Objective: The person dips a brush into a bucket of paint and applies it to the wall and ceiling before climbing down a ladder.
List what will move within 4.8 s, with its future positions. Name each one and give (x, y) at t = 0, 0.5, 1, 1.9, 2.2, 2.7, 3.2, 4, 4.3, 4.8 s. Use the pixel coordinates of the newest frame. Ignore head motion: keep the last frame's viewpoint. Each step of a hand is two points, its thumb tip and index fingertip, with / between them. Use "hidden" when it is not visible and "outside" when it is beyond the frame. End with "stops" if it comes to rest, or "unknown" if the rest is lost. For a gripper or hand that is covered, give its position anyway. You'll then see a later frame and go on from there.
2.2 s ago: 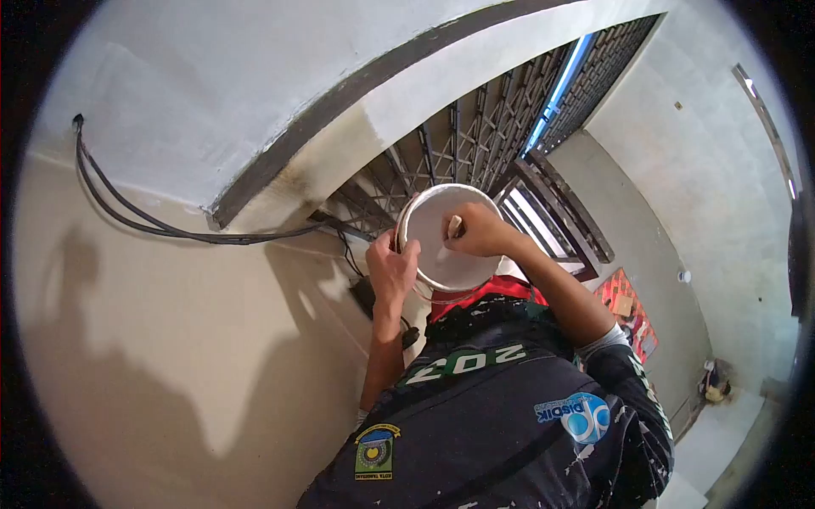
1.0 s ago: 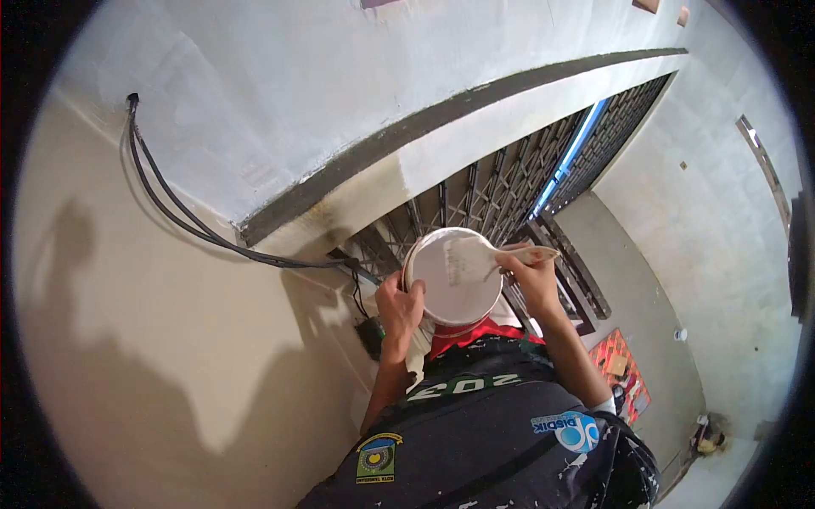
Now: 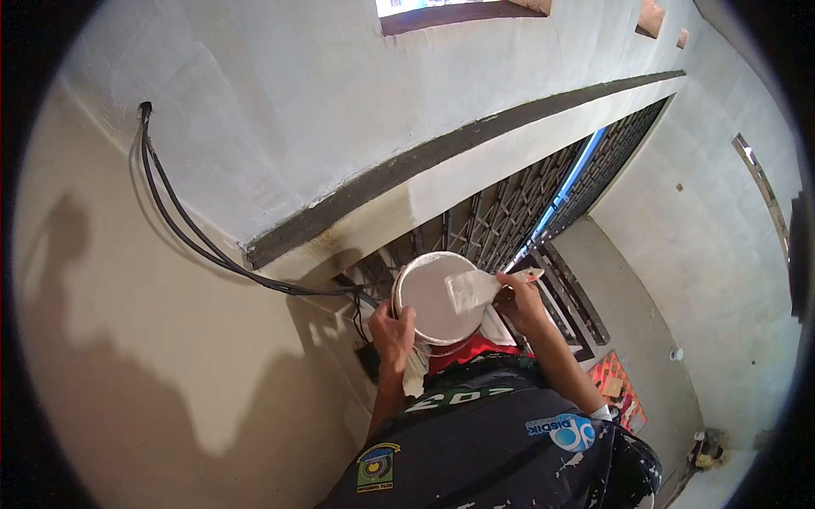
white paint bucket: (439, 299) (440, 301) (439, 299) (440, 303) (444, 303) (438, 301) (431, 294) (422, 293) (410, 294) (418, 296)
wooden-handled paintbrush: (492, 284) (490, 289) (487, 286) (486, 291) (488, 287) (489, 281) (474, 247) hidden (111, 175) hidden
left hand: (406, 306)/(401, 301) (408, 307)/(403, 303) (406, 305)/(400, 303) (410, 307)/(403, 307) (413, 309)/(405, 310) (407, 306)/(403, 302) (399, 306)/(393, 307) (394, 303)/(385, 297) (383, 301)/(373, 290) (389, 305)/(378, 294)
right hand: (504, 270)/(496, 277) (502, 273)/(497, 280) (497, 271)/(487, 279) (486, 285)/(492, 289) (482, 283)/(491, 285) (503, 266)/(495, 272) (488, 238)/(474, 245) unknown

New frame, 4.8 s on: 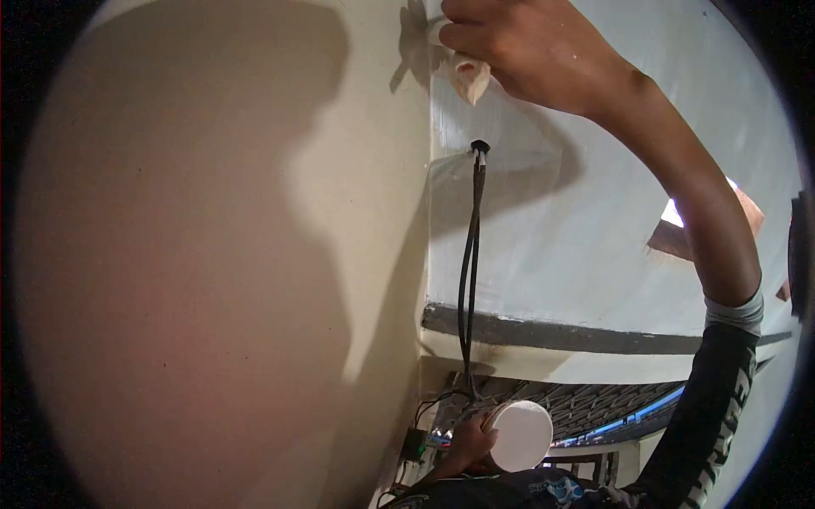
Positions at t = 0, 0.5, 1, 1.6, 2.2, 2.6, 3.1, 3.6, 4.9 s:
wooden-handled paintbrush: (463, 64) (446, 231) (486, 91) (458, 209) (468, 35) outside (447, 63) outside outside
left hand: (495, 428)/(490, 413) (496, 429)/(489, 413) (494, 427)/(487, 410) (494, 427)/(485, 417) (490, 429)/(486, 410) (489, 423)/(481, 408) (493, 426)/(487, 418) (485, 409)/(477, 405) (498, 430)/(487, 425)
right hand: (474, 60)/(461, 50) (457, 215)/(454, 210) (480, 87)/(473, 71) (466, 204)/(461, 199) (484, 28)/(471, 18) outside (463, 52)/(454, 41) outside outside

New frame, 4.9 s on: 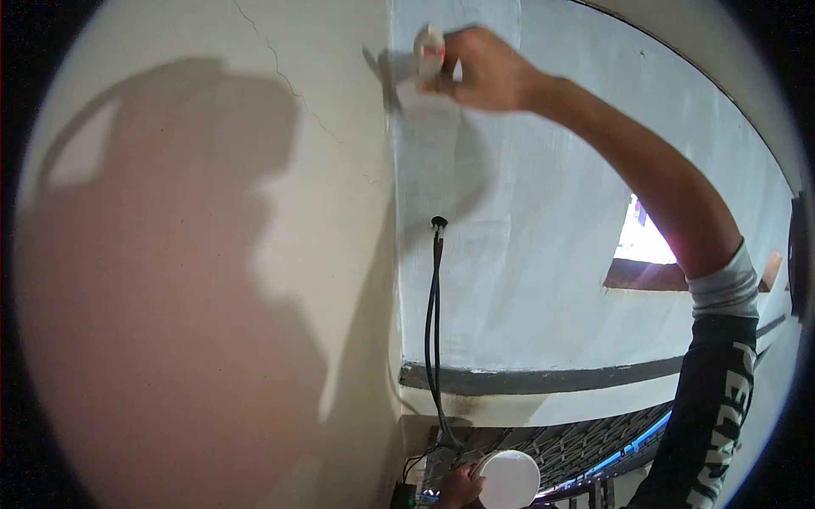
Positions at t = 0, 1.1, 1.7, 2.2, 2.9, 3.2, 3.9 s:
wooden-handled paintbrush: (428, 61) hidden (481, 131) (412, 212) (496, 227) (525, 17) (557, 70)
right hand: (426, 93)/(436, 76) (495, 14)/(494, 4) (488, 138)/(485, 127) (421, 222)/(414, 205) (507, 219)/(504, 200) (527, 20)/(526, 14) (560, 83)/(555, 69)

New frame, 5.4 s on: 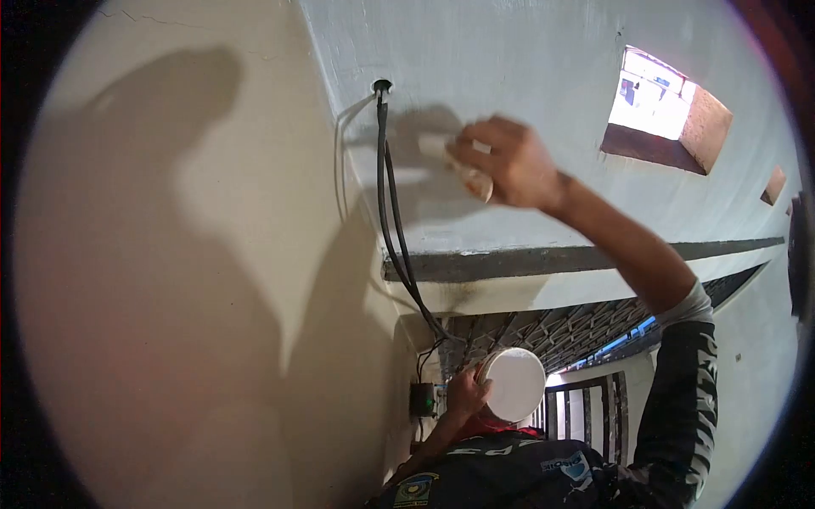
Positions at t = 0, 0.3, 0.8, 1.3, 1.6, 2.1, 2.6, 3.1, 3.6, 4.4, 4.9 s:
white paint bucket: (512, 384) (511, 385) (511, 384) (510, 384) (510, 381) (510, 383) (509, 382) (508, 382) (525, 390) (530, 394) (541, 404)
wooden-handled paintbrush: (458, 162) (446, 191) (447, 238) (434, 225) (437, 228) (406, 223) (560, 290) (565, 370) (586, 409) (564, 416) (563, 413)
left hand: (491, 378)/(481, 366) (492, 379)/(482, 366) (490, 378)/(481, 366) (488, 377)/(479, 363) (487, 376)/(477, 365) (487, 376)/(480, 362) (486, 378)/(480, 361) (483, 379)/(474, 373) (500, 384)/(493, 378) (508, 388)/(502, 381) (521, 394)/(516, 389)
right hand: (468, 173)/(456, 151) (453, 203)/(446, 194) (462, 246)/(452, 228) (441, 228)/(430, 218) (443, 239)/(437, 217) (414, 245)/(405, 237) (561, 287)/(562, 283) (575, 364)/(574, 364) (597, 406)/(593, 405) (569, 412)/(568, 409) (560, 415)/(562, 402)

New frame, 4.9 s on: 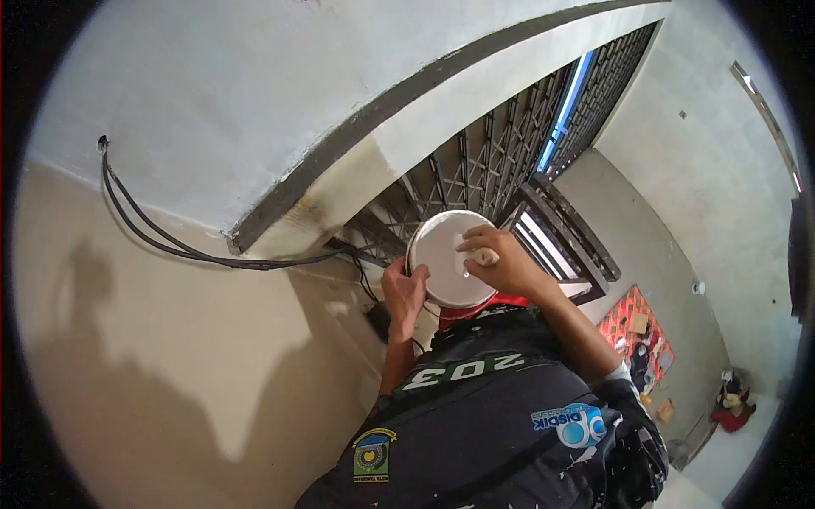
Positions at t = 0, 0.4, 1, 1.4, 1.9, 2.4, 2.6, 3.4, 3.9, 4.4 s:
white paint bucket: (455, 260) (467, 262) (466, 260) (461, 258) (436, 249) (413, 253) stops
wooden-handled paintbrush: (474, 257) (460, 261) (449, 257) (451, 255) (475, 227) (421, 51) (388, 5) (370, 14) (362, 31) (410, 25)
left hand: (421, 264)/(418, 261) (429, 266)/(423, 270) (431, 266)/(427, 264) (425, 265)/(421, 264) (401, 263)/(401, 259) (382, 266)/(378, 261) (379, 268)/(374, 265) (378, 270)/(372, 266) (380, 268)/(373, 267) (381, 265)/(377, 266)
right hand: (471, 262)/(463, 247) (459, 263)/(452, 258) (448, 255)/(450, 252) (448, 261)/(457, 251) (485, 217)/(483, 218) (435, 43)/(435, 46) (401, 1)/(404, 8) (381, 1)/(382, 12) (371, 20)/(376, 30) (417, 14)/(425, 22)

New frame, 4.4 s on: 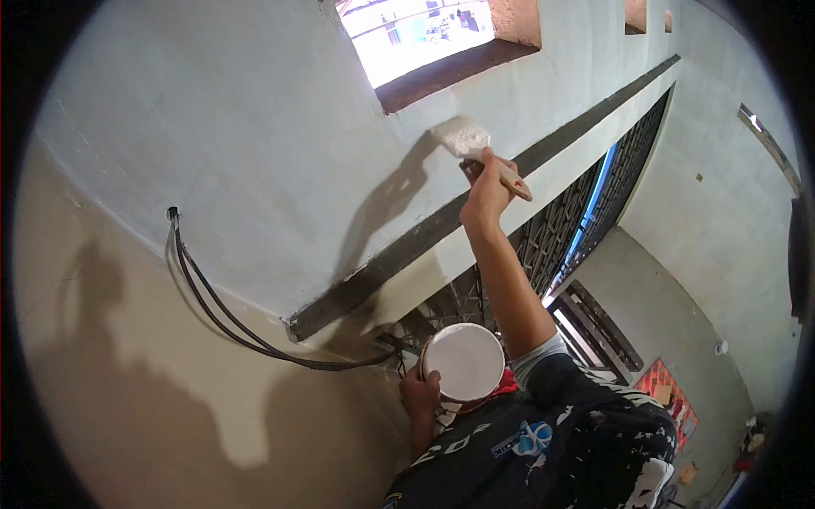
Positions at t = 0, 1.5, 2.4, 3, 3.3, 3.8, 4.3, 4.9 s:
wooden-handled paintbrush: (479, 153) (520, 104) (520, 116) (530, 106) (540, 101) (551, 79) (521, 247) (488, 328)
left hand: (436, 367)/(430, 367) (438, 367)/(428, 367) (434, 370)/(424, 368) (434, 371)/(422, 366) (431, 370)/(421, 366) (433, 371)/(423, 366) (425, 370)/(414, 356) (429, 371)/(417, 360)
right hand: (486, 143)/(491, 150) (524, 93)/(531, 102) (526, 105)/(534, 112) (537, 95)/(544, 99) (546, 87)/(554, 93) (562, 74)/(560, 77) (533, 231)/(532, 238) (484, 323)/(489, 323)

